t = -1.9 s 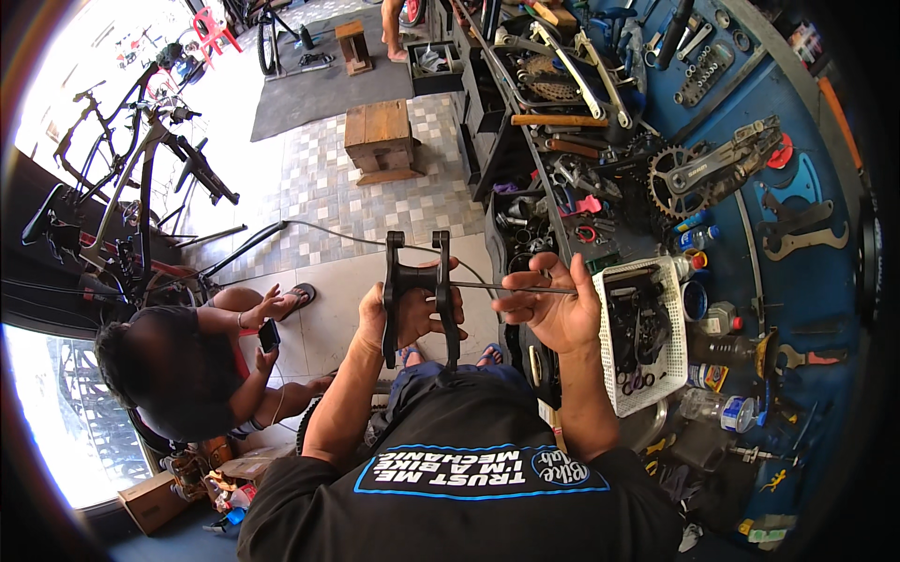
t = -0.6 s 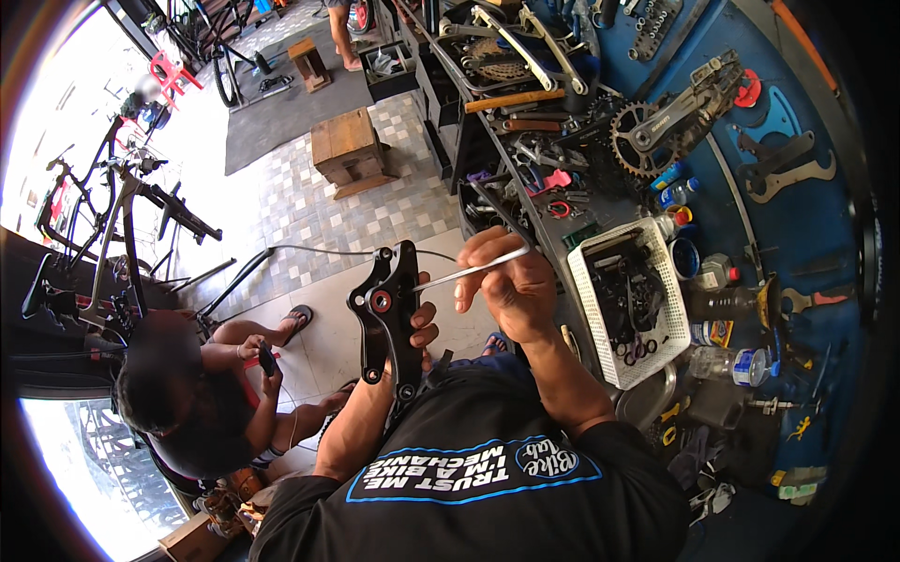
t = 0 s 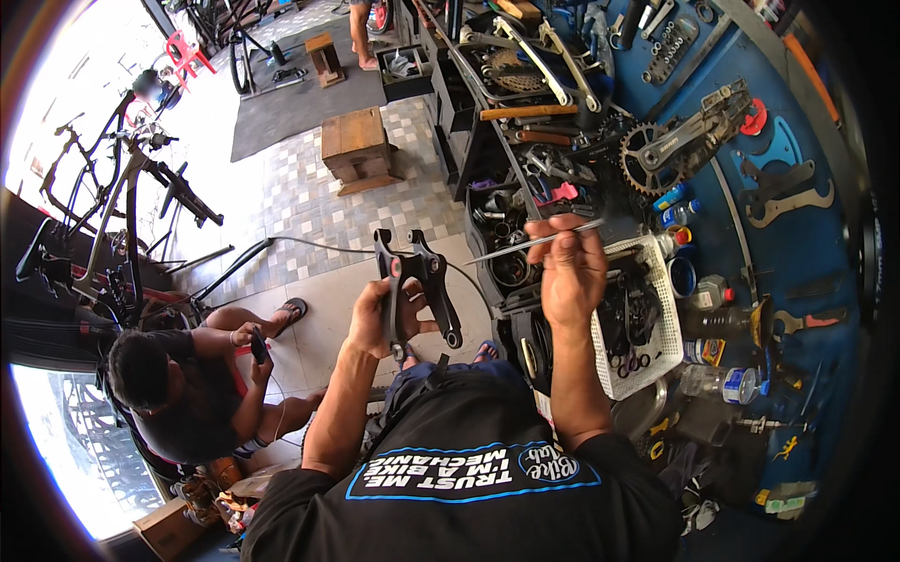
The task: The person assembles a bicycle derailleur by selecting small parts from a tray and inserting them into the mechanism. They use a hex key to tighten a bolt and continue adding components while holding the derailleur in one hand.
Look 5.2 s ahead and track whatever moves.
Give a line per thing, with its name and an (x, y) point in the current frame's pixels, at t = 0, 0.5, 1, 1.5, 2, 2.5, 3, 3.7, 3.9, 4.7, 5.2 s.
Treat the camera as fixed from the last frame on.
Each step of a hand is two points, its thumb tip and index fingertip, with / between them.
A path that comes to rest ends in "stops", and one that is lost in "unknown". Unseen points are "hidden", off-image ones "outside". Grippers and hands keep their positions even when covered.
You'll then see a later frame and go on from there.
black suspension rocker link: (415, 278) (435, 290) (437, 292) (439, 296) (446, 300) (445, 290) (452, 295) (505, 276) (546, 284) (587, 298) (588, 294)
long hex key: (534, 242) (495, 254) (483, 275) (460, 233) (456, 250) (538, 224) hidden hidden hidden hidden hidden
left hand: (381, 277)/(422, 270) (430, 281)/(418, 266) (436, 286)/(420, 270) (440, 289)/(427, 271) (440, 289)/(443, 275) (419, 278)/(486, 281) (415, 297)/(478, 278) (489, 261)/(528, 262) (533, 268)/(566, 276) (574, 279)/(597, 286) (574, 276)/(603, 286)
right hand: (563, 238)/(551, 220) (471, 261)/(467, 250) (442, 271)/(456, 257) (459, 266)/(444, 258) (474, 258)/(464, 242) (564, 219)/(561, 211) (553, 225)/(546, 221) (643, 319)/(655, 306) (643, 341)/(648, 329) (642, 346)/(655, 331) (647, 346)/(649, 345)

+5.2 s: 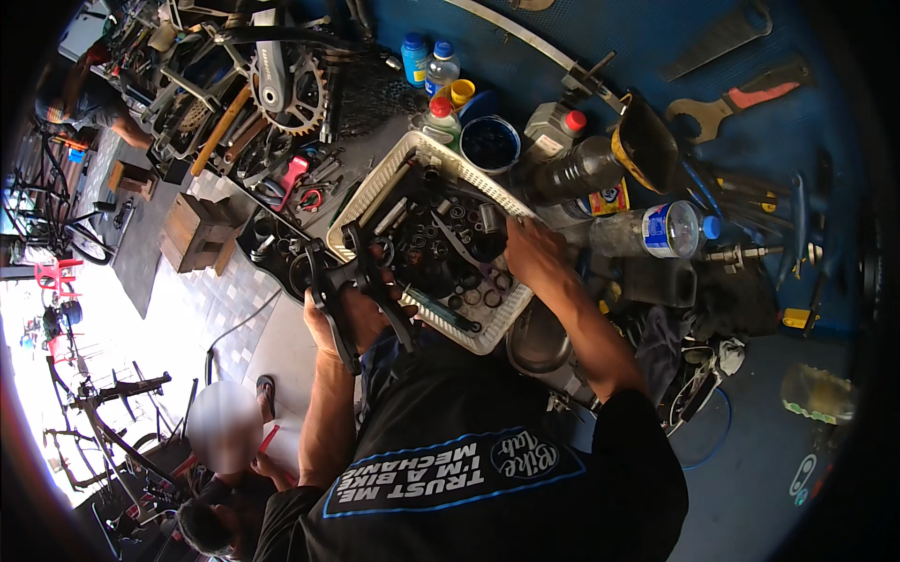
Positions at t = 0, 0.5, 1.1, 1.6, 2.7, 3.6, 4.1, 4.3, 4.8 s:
black suspension rocker link: (349, 284) (339, 291) (328, 289) (316, 283) (310, 288) stops
left hand: (305, 293)/(373, 250) (296, 294)/(371, 249) (287, 294)/(357, 242) (280, 297)/(338, 247) (280, 308)/(332, 255) (279, 313)/(331, 259) (280, 312)/(333, 259) (281, 310)/(331, 258) (279, 316)/(327, 263)
right hand: (515, 240)/(518, 236) (489, 225)/(492, 225) (490, 221)/(492, 222) (486, 212)/(489, 213) (492, 200)/(482, 204) (468, 211)/(471, 203) (460, 223)/(479, 221) (469, 221)/(479, 215) (481, 218)/(468, 203)

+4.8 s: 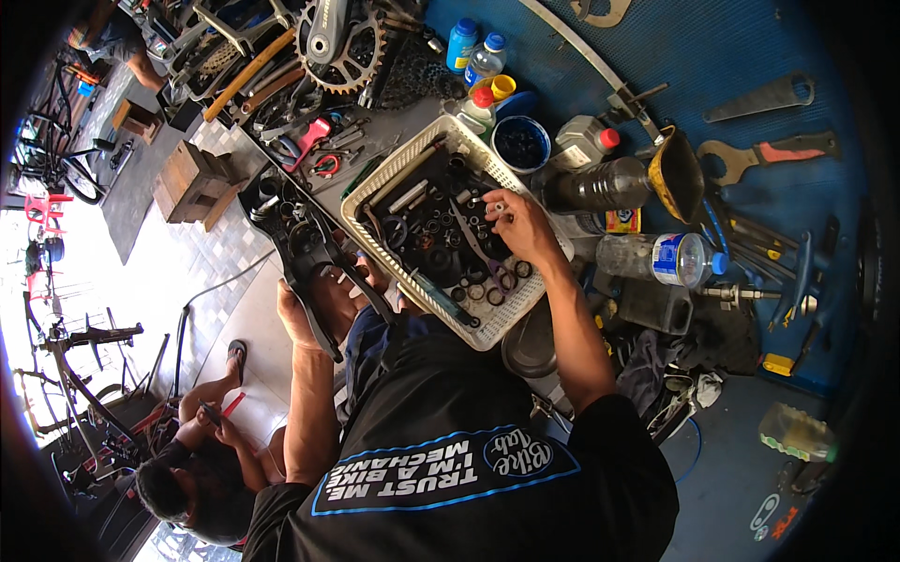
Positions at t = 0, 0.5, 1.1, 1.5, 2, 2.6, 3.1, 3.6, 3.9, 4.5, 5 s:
black suspension rocker link: (312, 261) (313, 260) (313, 260) (311, 260) (313, 256) (318, 283) (312, 288) (320, 278) (322, 276) (320, 275) (328, 272)
purple-handled scissors: (477, 246) (477, 246) (477, 246) (477, 246) (477, 246) (477, 246) (477, 246) (477, 246) (479, 244) (504, 226) (456, 270)
left hand: (279, 282)/(336, 234) (280, 282)/(336, 234) (280, 279)/(338, 232) (277, 283)/(334, 232) (280, 279)/(342, 231) (282, 278)/(354, 237) (278, 280)/(351, 242) (279, 304)/(351, 238) (278, 303)/(354, 239) (279, 287)/(355, 242) (284, 291)/(358, 238)
right hand: (496, 215)/(486, 197) (495, 218)/(482, 197) (484, 212)/(485, 205) (484, 215)/(478, 209) (478, 236)/(486, 225) (507, 229)/(517, 225) (508, 226)/(515, 224) (480, 222)/(480, 213) (469, 220)/(475, 213) (489, 213)/(498, 211) (441, 260)/(444, 257)

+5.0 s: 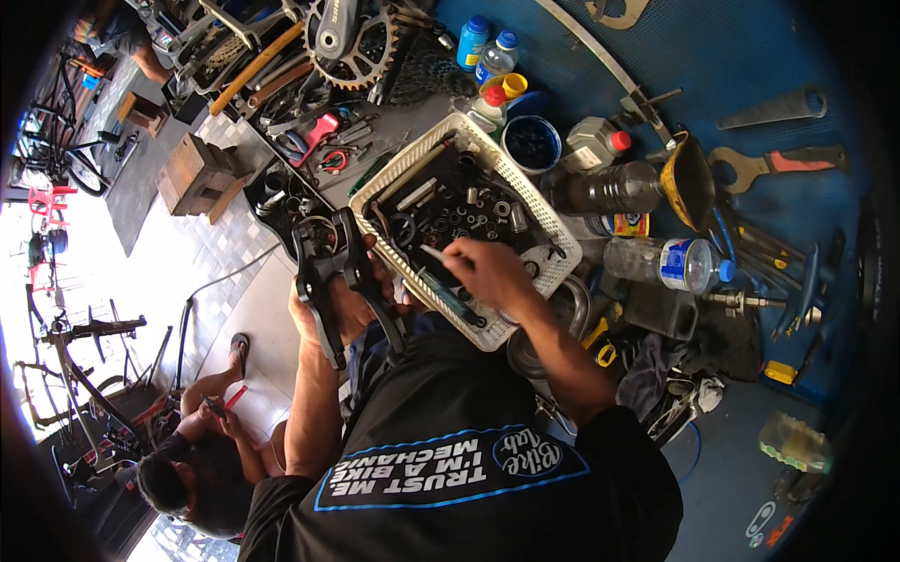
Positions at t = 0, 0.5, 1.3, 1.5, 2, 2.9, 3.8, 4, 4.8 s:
black suspension rocker link: (335, 270) (336, 272) (361, 278) (365, 281) (370, 277) (360, 283) stops
steel socket: (517, 216) (504, 202) (485, 182) (484, 181) (487, 181) hidden hidden hidden hidden
left hand: (291, 289)/(366, 236) (290, 290)/(367, 240) (326, 268)/(362, 242) (339, 269)/(353, 244) (350, 265)/(350, 241) (339, 265)/(350, 246) (338, 265)/(349, 244) (338, 265)/(348, 246) (346, 273)/(350, 251)
right hand: (449, 259)/(451, 256) (476, 213)/(480, 196) (481, 192)/(492, 177) (482, 192)/(495, 175) (487, 191)/(497, 173) (500, 186)/(491, 158) (471, 200)/(481, 196) (476, 189)/(487, 185) (463, 157)/(471, 149)

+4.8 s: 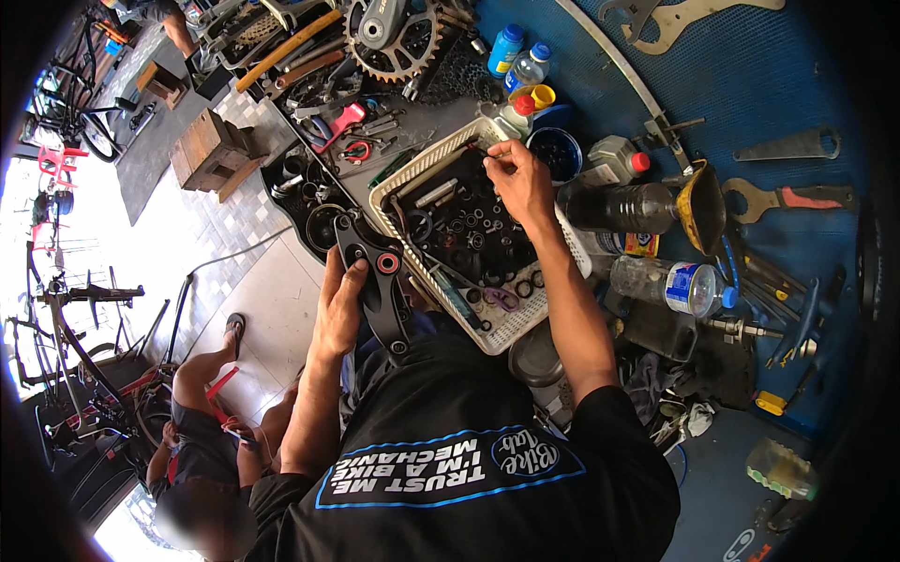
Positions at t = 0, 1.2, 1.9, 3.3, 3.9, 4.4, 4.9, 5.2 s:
black suspension rocker link: (374, 277) (388, 284) stops
left hand: (360, 264)/(366, 243) (382, 275)/(369, 242) (381, 279)/(369, 249) (384, 282)/(370, 251) (386, 280)/(371, 249) (387, 281)/(370, 249) (386, 281)/(371, 250) (380, 281)/(366, 252)
right hand: (485, 162)/(494, 155) (520, 205)/(522, 198) stops

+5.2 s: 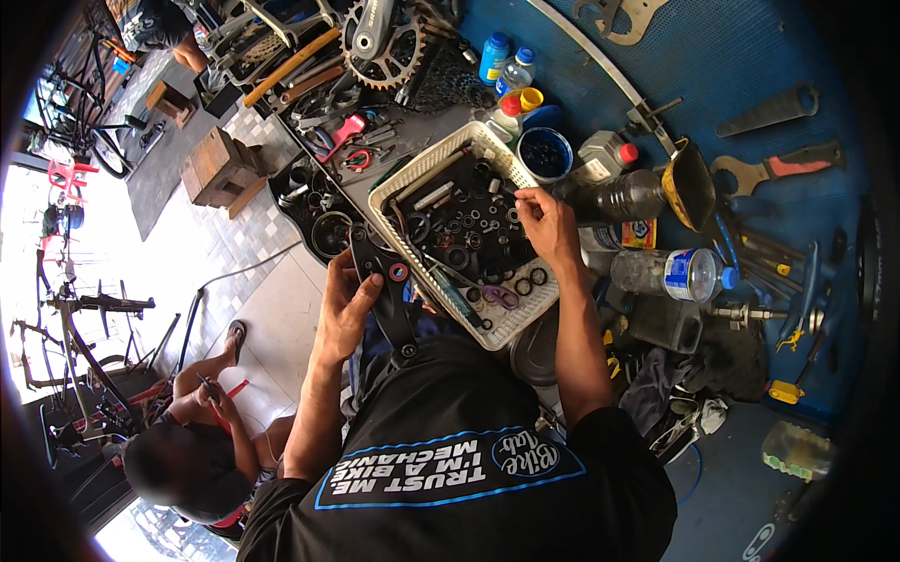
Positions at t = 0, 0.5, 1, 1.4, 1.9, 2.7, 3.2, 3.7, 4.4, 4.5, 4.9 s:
black suspension rocker link: (384, 284) (382, 285) (384, 284) (385, 283) (383, 284) (378, 278) (386, 274) (387, 272) (376, 249) stops
small black pivot bolt: hidden hidden hidden hidden hidden (454, 235) (471, 235) (459, 249) (430, 262) stops
left hand: (378, 276)/(366, 251) (376, 275)/(364, 250) (377, 276)/(364, 249) (378, 276)/(364, 249) (376, 276)/(362, 246) (374, 271)/(357, 238) (381, 268)/(362, 233) (386, 268)/(362, 229) (410, 282)/(331, 231) stops
right hand: (519, 203)/(519, 194) (519, 206)/(520, 196) (518, 203)/(518, 193) (517, 203)/(516, 192) (424, 256)/(435, 245) (456, 246)/(453, 229) (474, 243)/(465, 220) (461, 264)/(449, 235) (438, 275)/(441, 253) stops

